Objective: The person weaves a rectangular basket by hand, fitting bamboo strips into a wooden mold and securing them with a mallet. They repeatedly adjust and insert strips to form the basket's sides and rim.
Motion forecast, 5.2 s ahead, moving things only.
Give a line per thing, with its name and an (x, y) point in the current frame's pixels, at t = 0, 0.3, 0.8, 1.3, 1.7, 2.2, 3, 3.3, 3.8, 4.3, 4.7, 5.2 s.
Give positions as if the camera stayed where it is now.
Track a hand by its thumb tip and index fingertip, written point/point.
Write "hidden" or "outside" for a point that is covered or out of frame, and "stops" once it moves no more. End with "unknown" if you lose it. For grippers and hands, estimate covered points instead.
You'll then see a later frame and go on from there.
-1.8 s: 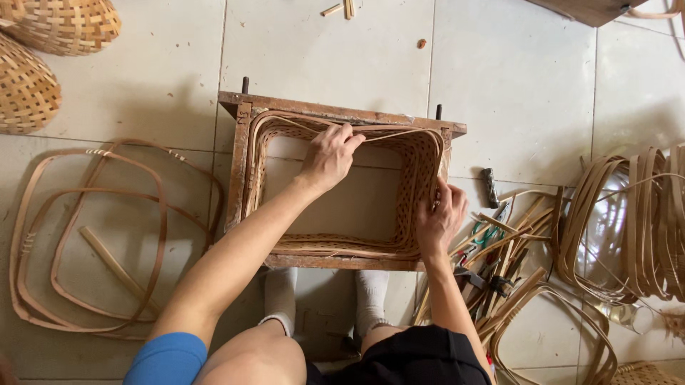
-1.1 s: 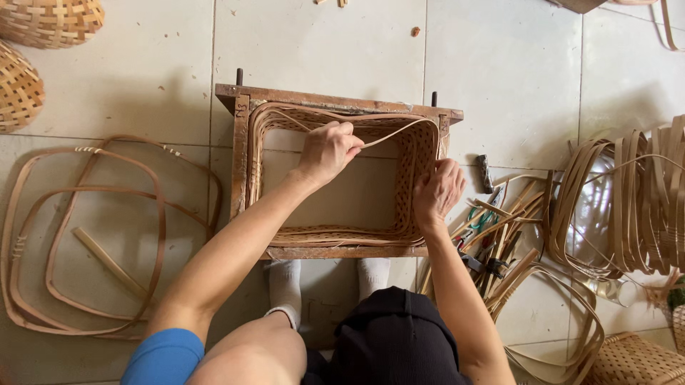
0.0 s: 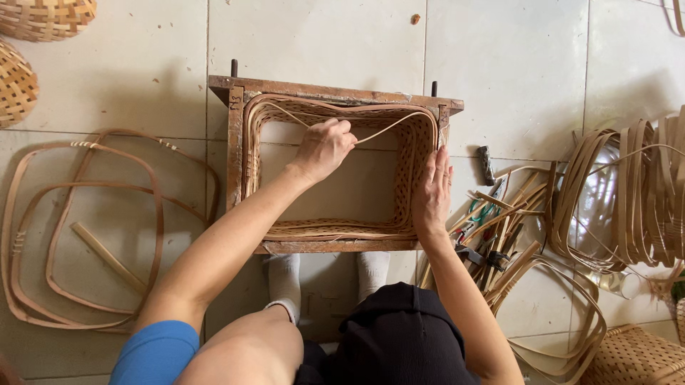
wooden mold with woven basket: (336, 171) (336, 171) (336, 171) (336, 171) (336, 171) (336, 171) (336, 171) (336, 171) (336, 171) (329, 169) (322, 166) (337, 176)
bamboo rim hoop: (340, 171) (338, 173) (340, 168) (342, 169) (343, 175) (345, 180) (339, 179) (338, 181) (344, 180) (331, 171) (324, 168) (341, 179)
left hand: (354, 141)/(350, 144) (350, 131)/(348, 133) (349, 131)/(345, 133) (344, 132)/(335, 130) (362, 145)/(348, 86) (366, 145)/(347, 95) (368, 133)/(352, 94) (373, 134)/(356, 101) (355, 150)/(358, 109) (267, 258)/(267, 241) (343, 245)/(335, 218) (349, 262)/(345, 226)
right hand: (438, 184)/(437, 150) (426, 185)/(440, 156) (432, 189)/(442, 165) (399, 199)/(401, 180) (305, 246)/(316, 237) (299, 247)/(308, 238) (293, 241)/(301, 234) (291, 243)/(299, 235) (321, 237)/(318, 222) (418, 230)/(416, 230) (409, 236)/(412, 230) (237, 168)/(253, 175)

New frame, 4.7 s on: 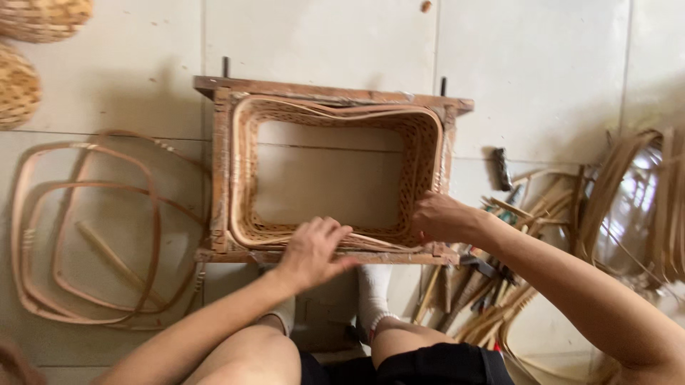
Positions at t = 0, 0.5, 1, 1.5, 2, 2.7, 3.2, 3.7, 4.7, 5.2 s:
wooden mold with woven basket: (332, 173) (346, 185) (346, 185) (332, 187) (300, 128) (313, 177) (301, 187) (288, 183) (291, 179) (309, 171)
bamboo rim hoop: (335, 173) (351, 186) (345, 183) (329, 187) (305, 174) stops
long bamboo strip: hidden hidden hidden hidden hidden (506, 250) (566, 200) (360, 123) (351, 126) (355, 158)
left hand: (351, 258)/(344, 229) (357, 274)/(354, 237) (352, 271)/(351, 236) (348, 272)/(349, 242) (289, 226)/(316, 193) (317, 303)/(331, 282) (366, 266)/(377, 236) (387, 207)/(387, 202) (378, 198)/(381, 196) (371, 195)/(374, 197)
right hand: (422, 248)/(426, 242) (244, 173)/(262, 179) (246, 173)/(255, 180) (262, 192)/(264, 185) (539, 258)/(544, 255) (495, 216)/(498, 218) (607, 152)/(559, 143) (323, 69)/(334, 80) (304, 72)/(315, 75) (312, 103)/(316, 93)

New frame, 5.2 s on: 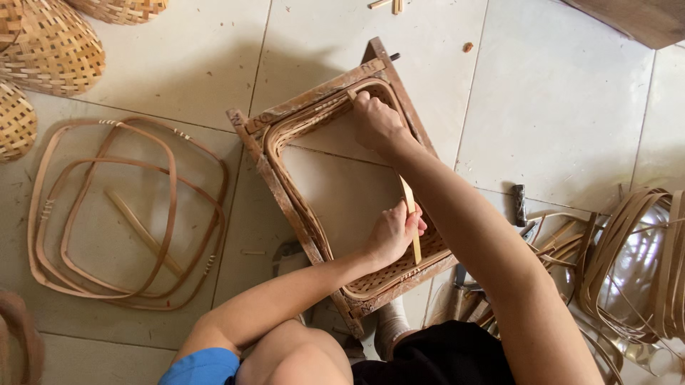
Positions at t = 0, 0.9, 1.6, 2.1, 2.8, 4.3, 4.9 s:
long bamboo strip: (400, 174) (397, 164) (388, 163) (393, 158) stops
long bamboo strip: hidden hidden hidden hidden (516, 300) (585, 264) (555, 182)
left hand: (418, 213)/(418, 215) (422, 212)/(412, 216) (412, 224)/(403, 229) (381, 290)/(381, 269) (390, 286)/(394, 269) (382, 269)/(384, 266) (468, 282)/(482, 221)
right hand: (364, 117)/(369, 107) (453, 154)/(455, 131) (538, 253)/(551, 251) (550, 254)/(552, 253) (509, 266)/(511, 265) (576, 287)/(577, 278) (556, 191)/(570, 189)

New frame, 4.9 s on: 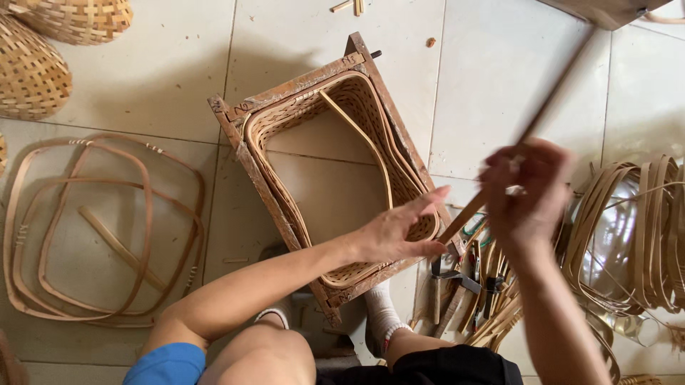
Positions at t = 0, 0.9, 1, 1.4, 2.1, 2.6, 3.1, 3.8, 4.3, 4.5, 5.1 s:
wooden mold with woven basket: (337, 180) (337, 180) (337, 180) (337, 180) (337, 180) (337, 180) (331, 173) (354, 147) (346, 185) (352, 183) (353, 179)
long bamboo strip: (516, 148) (359, 160) (357, 161) (351, 166) (348, 175) (360, 163) stops
hammer with wooden handle: (455, 299) (455, 299) (455, 299) (455, 299) (455, 299) (455, 299) (455, 299) (455, 299) (454, 304) (472, 301) (472, 274)
left hand: (441, 251)/(449, 190) (371, 226)/(374, 218) (370, 226)/(373, 218) (363, 222)/(366, 225) (363, 225)/(367, 226) (355, 231)/(349, 230) (280, 244)/(319, 212) (330, 231)/(342, 195) (360, 267)/(362, 233) stops
right hand: (512, 152)/(523, 149) (320, 57)/(328, 70) (314, 64)/(322, 77) (311, 101)/(314, 105) (290, 126)/(298, 127) (398, 270)/(391, 276) (382, 280)/(372, 267) (441, 230)/(432, 227) (444, 300)/(458, 301) (465, 298)/(470, 301) (463, 279)/(468, 269)

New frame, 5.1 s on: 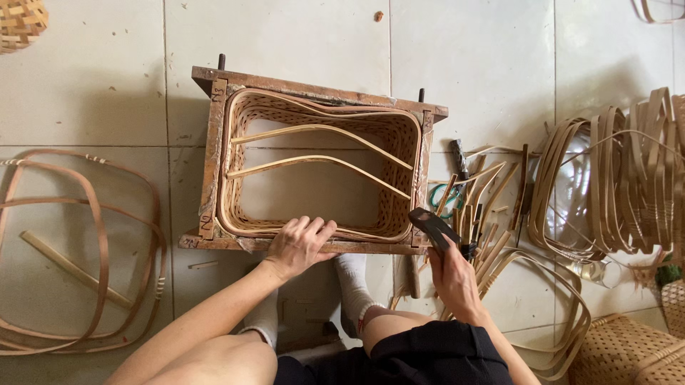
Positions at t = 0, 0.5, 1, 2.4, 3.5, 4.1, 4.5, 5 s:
short bamboo strip: (445, 198) (445, 198) (445, 198) (445, 198) (446, 173) (419, 240) (421, 254) (428, 256)
hammer with wooden handle: (442, 246) (459, 158) (358, 105) (462, 265) (432, 253) stops
left hand: (334, 256)/(329, 222) (334, 255)/(331, 221) (333, 241)/(335, 220) (340, 253)/(343, 220) (337, 253)/(338, 228) (334, 233)/(361, 228) (337, 238)/(357, 228) (339, 241)/(358, 227)
right hand: (435, 252)/(439, 242) (448, 167)/(453, 168) (369, 117)/(371, 113) (443, 268)/(460, 266) (464, 112)/(449, 117) (384, 230)/(383, 221) (391, 249)/(382, 228) (409, 256)/(383, 229)

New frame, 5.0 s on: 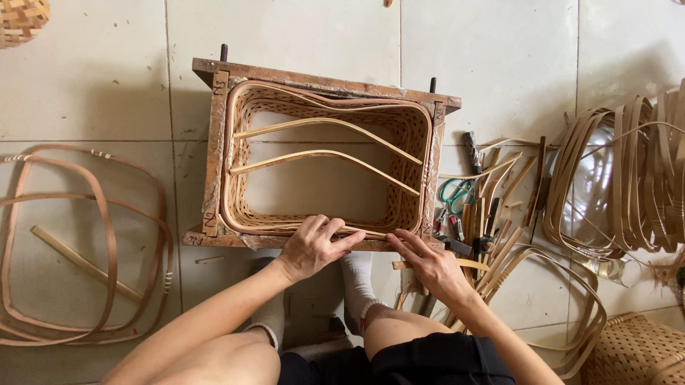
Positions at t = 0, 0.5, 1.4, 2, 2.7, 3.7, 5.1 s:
short bamboo strip: (439, 263) (440, 263) (453, 189) (401, 179) (396, 176) (390, 184) (393, 168)
left hand: (346, 246)/(365, 233) (346, 254)/(355, 225) (349, 255)/(350, 232) (347, 255)/(349, 231) (359, 104)/(365, 99) (351, 107)/(358, 104) (318, 261)/(317, 228)
right hand: (419, 261)/(392, 234) (412, 262)/(389, 236) (453, 134)/(439, 135) (405, 110)/(395, 122) (389, 116)/(391, 125) (387, 130)/(391, 133) (348, 259)/(333, 234)

